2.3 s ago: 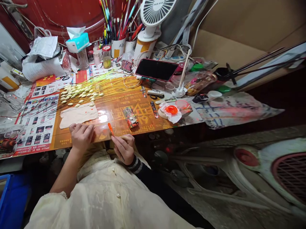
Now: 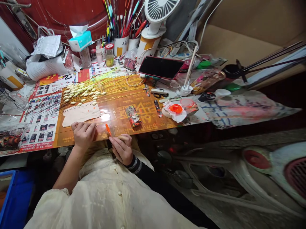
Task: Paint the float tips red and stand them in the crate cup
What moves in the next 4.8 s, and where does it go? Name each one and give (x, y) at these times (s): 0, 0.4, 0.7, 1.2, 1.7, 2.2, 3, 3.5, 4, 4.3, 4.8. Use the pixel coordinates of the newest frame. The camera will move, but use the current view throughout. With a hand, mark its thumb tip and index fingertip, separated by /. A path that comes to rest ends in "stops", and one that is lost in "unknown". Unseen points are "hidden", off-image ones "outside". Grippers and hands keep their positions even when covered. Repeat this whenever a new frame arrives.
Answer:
paintbrush with red-orange tip: (111, 137) (105, 138) (105, 138) (105, 138) (99, 140) (100, 139) (94, 141) (95, 141) (92, 143) stops
thin fishing float with cream body: (85, 128) (83, 130) (83, 130) (82, 130) (79, 131) (78, 131) (75, 133) stops
left hand: (95, 127)/(97, 124) (93, 128)/(94, 125) (93, 128)/(94, 125) (91, 128)/(93, 126) (88, 130)/(90, 127) (87, 130)/(88, 127) (84, 132)/(86, 127) (84, 132)/(85, 127) (81, 133)/(83, 126) stops
right hand: (113, 145)/(110, 138) (108, 145)/(103, 139) (107, 145)/(102, 138) (108, 145)/(104, 139) (102, 146)/(96, 141) (103, 146)/(97, 140) (98, 148)/(91, 142) (99, 148)/(92, 142) (97, 150)/(90, 145) (95, 149)/(87, 144) (95, 149)/(87, 144)

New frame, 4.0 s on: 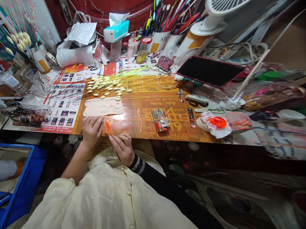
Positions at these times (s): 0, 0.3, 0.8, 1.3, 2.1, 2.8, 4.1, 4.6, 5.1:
paintbrush with red-orange tip: (111, 136) (110, 135) (109, 134) (109, 134) (109, 134) (111, 135) (116, 147) (114, 144) (123, 137)
thin fishing float with cream body: (93, 123) (92, 123) (93, 123) (92, 123) (92, 123) (92, 123) outside outside hidden
left hand: (101, 124)/(104, 117) (101, 124)/(103, 117) (101, 124)/(103, 117) (101, 124)/(103, 117) (101, 124)/(103, 117) (100, 123)/(103, 117) outside outside (12, 138)/(10, 132)
right hand: (114, 144)/(110, 137) (112, 143)/(107, 136) (112, 143)/(106, 136) (112, 142)/(106, 135) (111, 142)/(106, 135) (114, 144)/(108, 137) (116, 148)/(111, 147) (117, 150)/(110, 146) (124, 141)/(119, 133)

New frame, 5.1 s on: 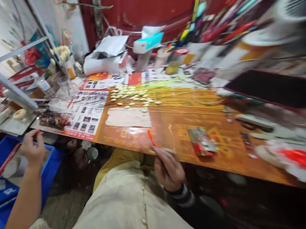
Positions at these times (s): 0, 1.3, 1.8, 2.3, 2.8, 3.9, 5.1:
paintbrush with red-orange tip: (158, 155) (180, 142) (191, 148) (181, 147) (181, 147) outside outside
thin fishing float with cream body: hidden (130, 126) (138, 132) (130, 133) (127, 132) (130, 125) (137, 124)
left hand: (42, 135)/(41, 130) (134, 129)/(137, 128) (97, 128)/(104, 124) (89, 130)/(94, 127) (85, 130)/(91, 126) (172, 135)/(179, 131) (174, 132)/(180, 128)
right hand: (157, 159)/(155, 149) (170, 149)/(180, 140) (179, 153)/(190, 141) (171, 152)/(179, 141) (170, 152)/(179, 141) outside outside

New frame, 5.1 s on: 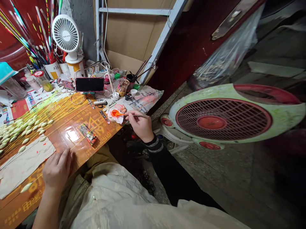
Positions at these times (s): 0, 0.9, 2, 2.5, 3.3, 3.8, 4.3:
paintbrush with red-orange tip: (133, 115) (136, 116) (106, 145) (104, 145) (108, 142) (99, 155) (97, 153)
right hand: (129, 114)/(125, 115) (137, 113)/(131, 113) (107, 149)/(103, 142) (104, 152)/(100, 146) (108, 147)/(104, 141) (102, 160)/(97, 156) (99, 159)/(94, 154)

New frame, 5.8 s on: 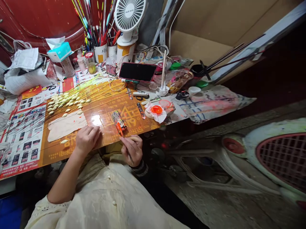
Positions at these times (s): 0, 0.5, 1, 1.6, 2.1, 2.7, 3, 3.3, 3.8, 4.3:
paintbrush with red-orange tip: (124, 140) (117, 141) (116, 140) (117, 141) (110, 144) (110, 143) (110, 143) (112, 143) (106, 147) (104, 146)
thin fishing float with cream body: (64, 142) (64, 141) (64, 141) (64, 141) (64, 142) (64, 142) (64, 142) (65, 142) (70, 142) (70, 142)
left hand: (99, 132)/(100, 129) (99, 132)/(100, 129) (99, 132)/(101, 129) (100, 132)/(100, 129) (99, 132)/(99, 130) (99, 133)/(99, 130) (99, 133)/(99, 130) (99, 132)/(99, 130) (82, 139)/(84, 136) (81, 140)/(83, 136)
right hand: (124, 145)/(121, 139) (118, 148)/(115, 141) (117, 148)/(113, 140) (118, 149)/(114, 143) (112, 150)/(107, 145) (112, 150)/(107, 143) (112, 150)/(107, 143) (113, 151)/(109, 144) (108, 153)/(103, 147) (107, 153)/(101, 146)

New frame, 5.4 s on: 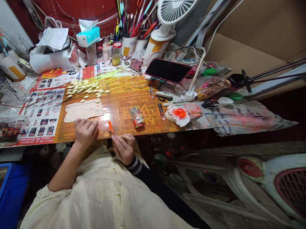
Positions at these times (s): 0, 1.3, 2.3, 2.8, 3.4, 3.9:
paintbrush with red-orange tip: (114, 135) (109, 137) (109, 137) (108, 138) (103, 139) (102, 138)
right hand: (116, 143)/(112, 136) (111, 144)/(107, 138) (111, 144)/(106, 137) (111, 147)/(106, 140) (107, 145)/(100, 139) (106, 145)/(100, 139)

